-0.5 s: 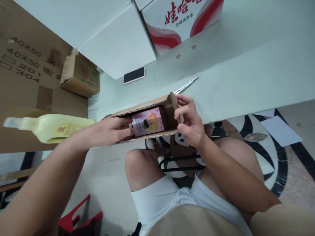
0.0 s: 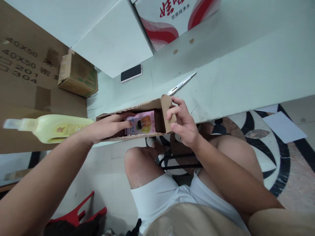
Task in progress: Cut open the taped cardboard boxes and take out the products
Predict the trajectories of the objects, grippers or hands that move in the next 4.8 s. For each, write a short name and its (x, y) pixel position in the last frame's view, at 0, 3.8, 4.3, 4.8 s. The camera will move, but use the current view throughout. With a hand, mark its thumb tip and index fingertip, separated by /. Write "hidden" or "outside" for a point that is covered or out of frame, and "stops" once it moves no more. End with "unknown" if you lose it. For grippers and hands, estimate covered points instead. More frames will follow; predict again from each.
brown cardboard box with notched flaps: (138, 119) (124, 76) stops
pink product box: (141, 123) (182, 102) (254, 31) outside
left hand: (135, 122)/(134, 120) (149, 124)/(150, 109) (154, 119)/(151, 110) (154, 119)/(151, 111)
right hand: (169, 125)/(165, 121) (190, 122)/(195, 102) (273, 18)/(263, 46) (215, 45)/(217, 35)

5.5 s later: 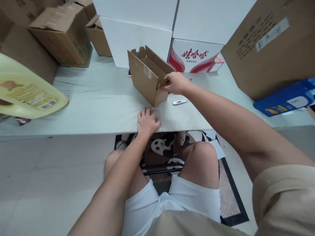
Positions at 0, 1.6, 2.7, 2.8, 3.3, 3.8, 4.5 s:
left hand: (158, 119)/(156, 112) (155, 118)/(152, 112) (158, 119)/(154, 111) (158, 119)/(155, 112) (147, 110)/(145, 104) (105, 62)/(90, 55) (107, 54)/(87, 35)

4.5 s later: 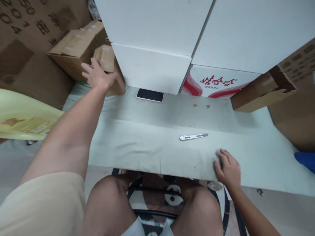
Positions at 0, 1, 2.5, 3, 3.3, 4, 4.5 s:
white utility knife: (193, 136) (193, 136) (247, 123) (273, 152) (264, 153) (254, 150) (254, 151)
taped brown cardboard box: (110, 69) (165, 143) (173, 148) (182, 151) (185, 153) stops
left hand: (119, 77)/(101, 60) (141, 153)/(143, 143) (147, 155)/(146, 153) (158, 153)/(155, 152) (163, 159)/(157, 155) stops
right hand: (215, 160)/(216, 154) (217, 161)/(217, 154) (238, 132)/(228, 130) (251, 151)/(251, 148) (238, 148)/(236, 151) (225, 147)/(223, 149) (222, 148)/(224, 149)

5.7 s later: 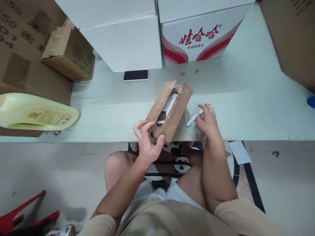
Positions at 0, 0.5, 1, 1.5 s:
taped brown cardboard box: (170, 110) (163, 119) (163, 122) (162, 124)
left hand: (163, 135)/(153, 123) (133, 106)/(129, 110) (149, 123)/(144, 118) (137, 120)/(138, 117)
right hand: (197, 117)/(197, 106) (197, 110)/(197, 99) (181, 121)/(178, 110) (183, 131)/(182, 121)

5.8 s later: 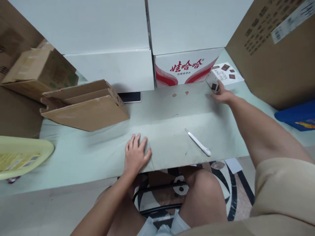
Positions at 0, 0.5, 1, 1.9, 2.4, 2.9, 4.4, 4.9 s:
white utility knife: (198, 142) (198, 142) (198, 142) (198, 142) (198, 142) (195, 139) (150, 134) (158, 125)
taped brown cardboard box: (86, 106) (86, 106) (90, 110) (252, 98) (233, 65) (222, 65) stops
taped brown cardboard box: hidden (69, 66) (69, 66) (69, 66) (69, 66) (69, 66) (78, 82) (87, 128)
left hand: (148, 148)/(146, 139) (150, 149)/(148, 139) (149, 150)/(148, 141) (148, 148)/(147, 139) (147, 148)/(146, 139) (148, 149)/(147, 139) (85, 84)/(66, 79) (82, 149)/(55, 144)

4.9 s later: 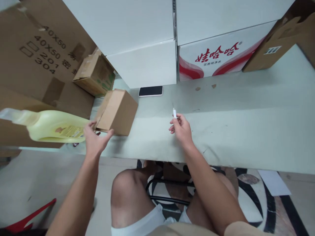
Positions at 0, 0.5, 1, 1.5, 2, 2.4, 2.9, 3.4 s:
white utility knife: (175, 115) (224, 122) (226, 132) (214, 142) (220, 141) (237, 140) (254, 140) (255, 134)
taped brown cardboard box: (117, 112) (180, 129) (179, 132) (181, 135) (183, 136) (187, 135) (190, 135) (190, 134)
left hand: (113, 129)/(97, 121) (161, 138)/(156, 128) (164, 139)/(158, 130) (165, 140)/(160, 129) (165, 140)/(161, 129) (168, 141)/(163, 129) stops
right hand: (172, 118)/(171, 117) (233, 121)/(229, 115) (209, 122)/(200, 121) (194, 135)/(189, 131) (201, 136)/(193, 138) (214, 135)/(209, 138) (227, 131)/(226, 142) (230, 131)/(228, 136)

